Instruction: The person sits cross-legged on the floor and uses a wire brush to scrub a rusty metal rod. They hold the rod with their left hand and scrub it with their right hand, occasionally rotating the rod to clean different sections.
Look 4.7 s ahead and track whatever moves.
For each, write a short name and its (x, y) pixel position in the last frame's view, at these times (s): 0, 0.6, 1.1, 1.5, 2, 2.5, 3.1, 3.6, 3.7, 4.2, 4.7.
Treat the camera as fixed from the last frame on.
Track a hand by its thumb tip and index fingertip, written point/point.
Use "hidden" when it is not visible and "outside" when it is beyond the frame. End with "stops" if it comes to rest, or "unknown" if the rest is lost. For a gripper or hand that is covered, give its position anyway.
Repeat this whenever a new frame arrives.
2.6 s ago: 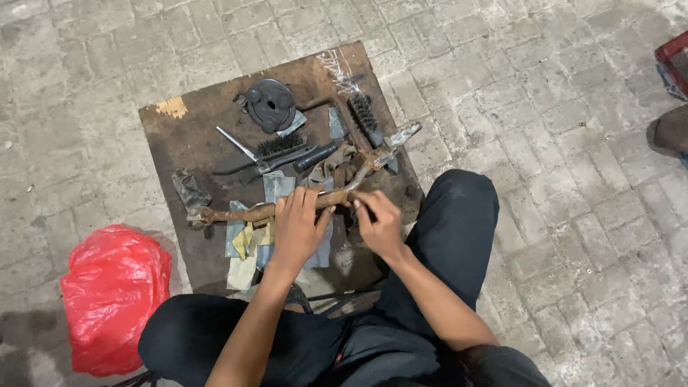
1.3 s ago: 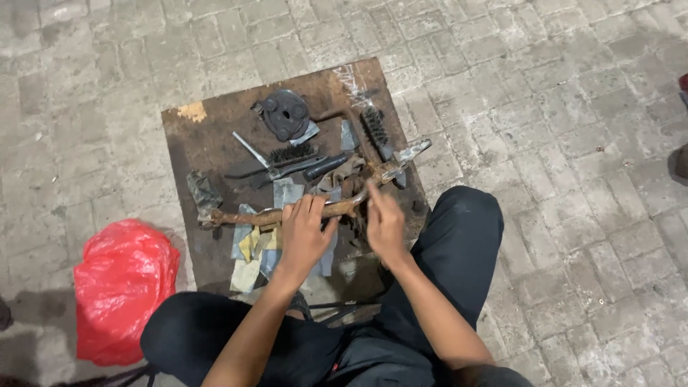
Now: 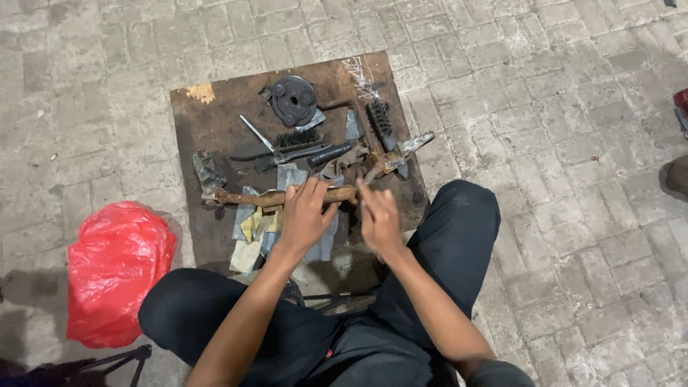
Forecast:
small brown piece of sandpaper: (360, 183) (362, 175) (369, 168) (362, 185) (368, 175) (367, 172) (379, 168) (362, 182) (364, 181) (366, 180) (363, 185)
right hand: (365, 200)/(357, 180) (373, 192)/(358, 173) (386, 179)/(369, 168) (379, 190)/(361, 182) (380, 185)/(365, 175) (379, 182)/(363, 170) (387, 175)/(374, 168) (377, 188)/(360, 178) (378, 189)/(361, 178) (378, 190)/(362, 174) (378, 191)/(361, 181)

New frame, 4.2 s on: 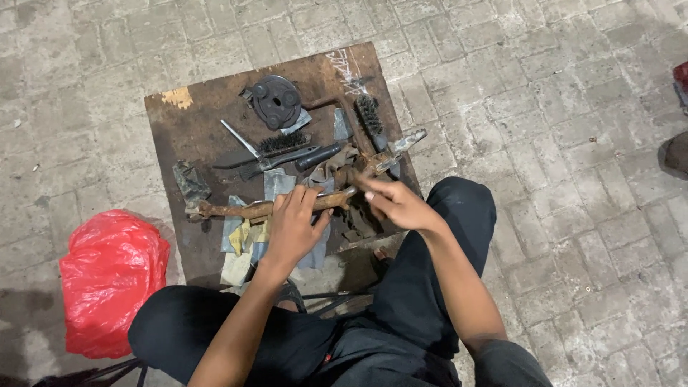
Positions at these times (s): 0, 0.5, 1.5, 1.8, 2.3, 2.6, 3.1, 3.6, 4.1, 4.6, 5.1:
small brown piece of sandpaper: (358, 182) (355, 186) (353, 177) (350, 178) (352, 182) (355, 173) (358, 179) (367, 174) (372, 169) (369, 171) (354, 187)
right hand: (370, 192)/(353, 175) (371, 193)/(352, 182) (363, 184)/(358, 180) (355, 175)/(353, 179) (363, 192)/(351, 179) (363, 189)/(354, 170) (367, 204)/(357, 177) (363, 206)/(365, 173) (366, 199)/(372, 168) (368, 200)/(368, 170) (365, 210)/(353, 182)

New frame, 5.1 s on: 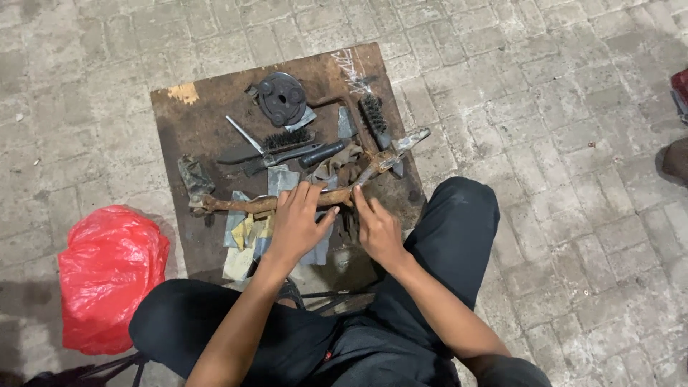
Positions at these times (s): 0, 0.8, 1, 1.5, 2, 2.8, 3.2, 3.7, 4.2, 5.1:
small brown piece of sandpaper: (356, 188) (360, 187) (358, 187) (360, 184) (359, 183) (353, 187) (362, 174) (360, 186) stops
right hand: (366, 210)/(355, 183) (368, 209)/(358, 182) (369, 208)/(357, 182) (367, 206)/(358, 180) (364, 206)/(358, 177) (371, 194)/(352, 184) (384, 182)/(361, 172) (370, 192)/(353, 186) (367, 191)/(349, 186) (372, 194)/(348, 184)

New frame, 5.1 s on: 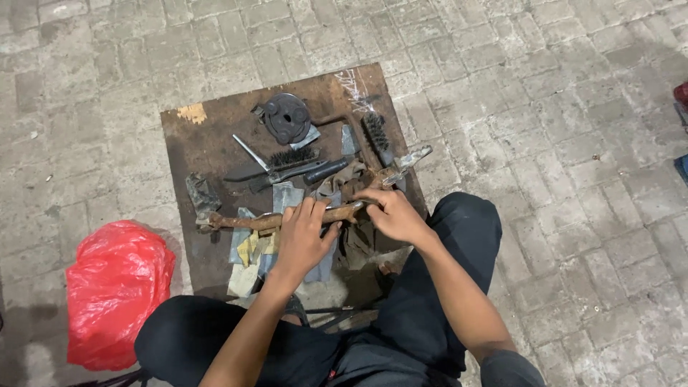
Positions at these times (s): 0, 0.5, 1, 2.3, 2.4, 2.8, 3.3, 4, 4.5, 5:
small brown piece of sandpaper: (363, 200) (368, 186) (368, 193) (369, 189) (365, 200) (367, 196) (365, 199) (367, 197) (365, 200) (368, 190)
right hand: (377, 206)/(353, 197) (386, 197)/(367, 184) (381, 200)/(360, 190) (387, 198)/(365, 186) (378, 207)/(355, 202) (381, 202)/(360, 194) (376, 207)/(355, 200) (378, 202)/(358, 198) (376, 204)/(356, 197) (379, 197)/(361, 191)

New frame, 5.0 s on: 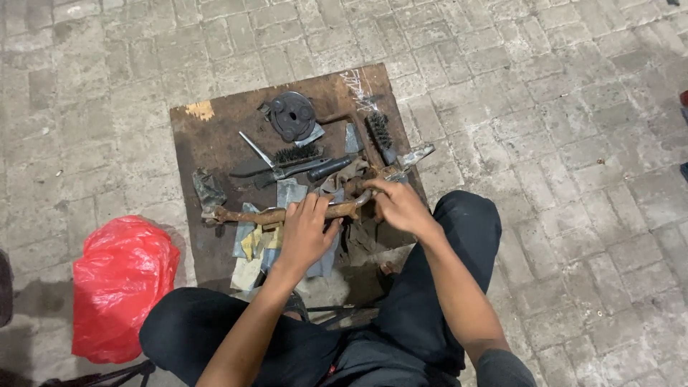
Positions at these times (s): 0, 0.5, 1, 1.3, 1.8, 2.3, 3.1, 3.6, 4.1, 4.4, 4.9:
right hand: (382, 195)/(364, 189) (383, 189)/(367, 186) (376, 198)/(361, 195) (378, 195)/(362, 192) (380, 201)/(360, 193) (382, 198)/(362, 187) (379, 191)/(363, 188) (363, 200)/(353, 197) (369, 197)/(361, 194) (368, 197)/(359, 197) (370, 191)/(361, 191)

